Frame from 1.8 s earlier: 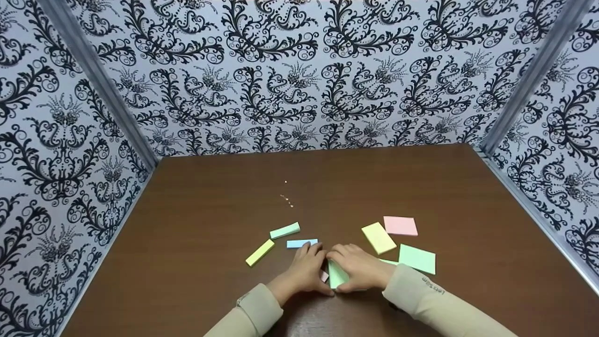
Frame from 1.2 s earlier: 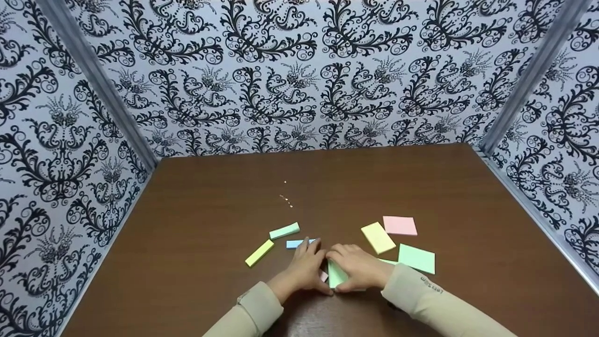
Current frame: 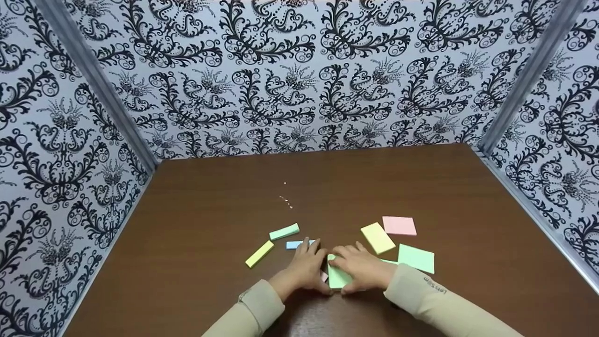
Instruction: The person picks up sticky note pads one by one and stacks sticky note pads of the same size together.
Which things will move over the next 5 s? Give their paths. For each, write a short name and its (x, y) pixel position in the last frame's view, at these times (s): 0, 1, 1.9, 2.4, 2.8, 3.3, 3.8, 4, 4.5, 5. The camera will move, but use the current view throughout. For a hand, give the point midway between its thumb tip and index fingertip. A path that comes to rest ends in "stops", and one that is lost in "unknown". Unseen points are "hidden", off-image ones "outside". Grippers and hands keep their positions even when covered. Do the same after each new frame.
small green sticky note pad: (387, 265) (387, 265) (387, 265) (387, 265) (387, 265) (387, 265) (384, 270) (384, 271) (388, 279) (380, 252)
left hand: (332, 275) (334, 276) (334, 278) (333, 279) (327, 274) (310, 270) stops
right hand: (336, 280) (347, 279) (350, 279) (368, 253) (390, 257) (379, 271) (377, 271) (377, 272) (384, 279) (376, 255)

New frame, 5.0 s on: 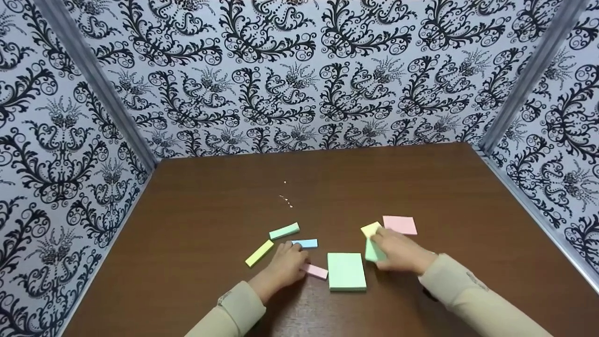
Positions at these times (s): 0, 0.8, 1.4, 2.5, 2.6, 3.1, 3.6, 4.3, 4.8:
small green sticky note pad: (381, 252) (344, 238) (338, 238) stops
yellow sticky note pad: (373, 231) (373, 231) (373, 231) (373, 231) (373, 231) (374, 234) (367, 233) (355, 225) (342, 232)
left hand: (306, 269) (310, 254) (323, 244) stops
right hand: (377, 255) (339, 241) (333, 242) (365, 220) (374, 226) (372, 240) (366, 236) (350, 231) (339, 240)

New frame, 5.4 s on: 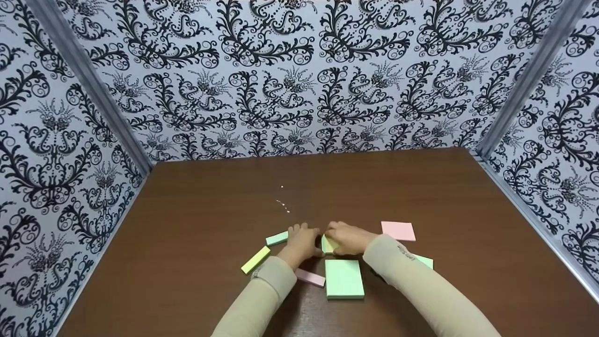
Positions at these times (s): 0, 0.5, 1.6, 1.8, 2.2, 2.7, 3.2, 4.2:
right hand: (331, 247) (331, 248) (329, 248) (329, 248) (329, 247) (328, 248) (329, 248) (384, 234)

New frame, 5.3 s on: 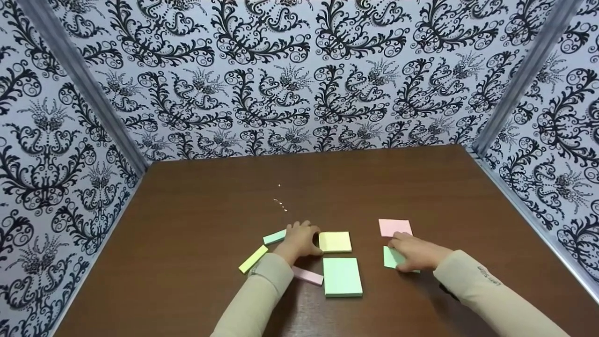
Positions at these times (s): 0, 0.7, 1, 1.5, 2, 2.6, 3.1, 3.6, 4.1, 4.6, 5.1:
small green sticky note pad: (402, 259) (400, 260) (394, 256) (364, 241) (349, 241) (337, 242) (334, 241) stops
right hand: (395, 261) (393, 262) (387, 259) (358, 245) (343, 245) (331, 245) (328, 245) stops

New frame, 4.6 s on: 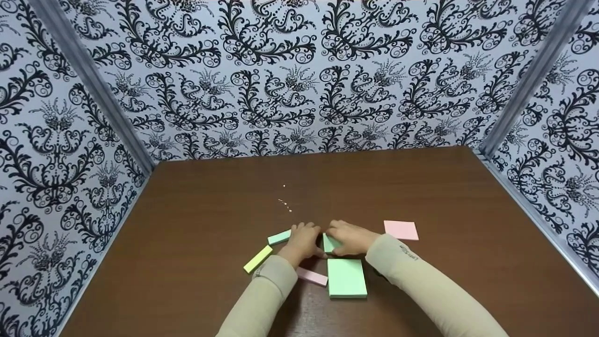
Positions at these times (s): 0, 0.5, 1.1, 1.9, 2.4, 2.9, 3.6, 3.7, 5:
pink sticky note pad: (401, 230) (401, 230) (401, 230) (401, 230) (401, 230) (401, 230) (398, 230) (398, 231) (358, 242)
right hand: (330, 247) (331, 247) (331, 247) (331, 247) (331, 248) (357, 222) (392, 234) (391, 234) (352, 245)

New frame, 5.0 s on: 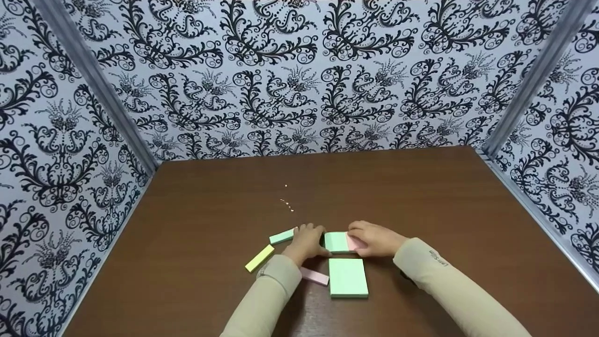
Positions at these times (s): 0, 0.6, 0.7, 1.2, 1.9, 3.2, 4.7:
pink sticky note pad: (359, 242) (346, 242) (345, 242) stops
right hand: (353, 244) (340, 244) (337, 244) (334, 245) (334, 247) (329, 246) (374, 245)

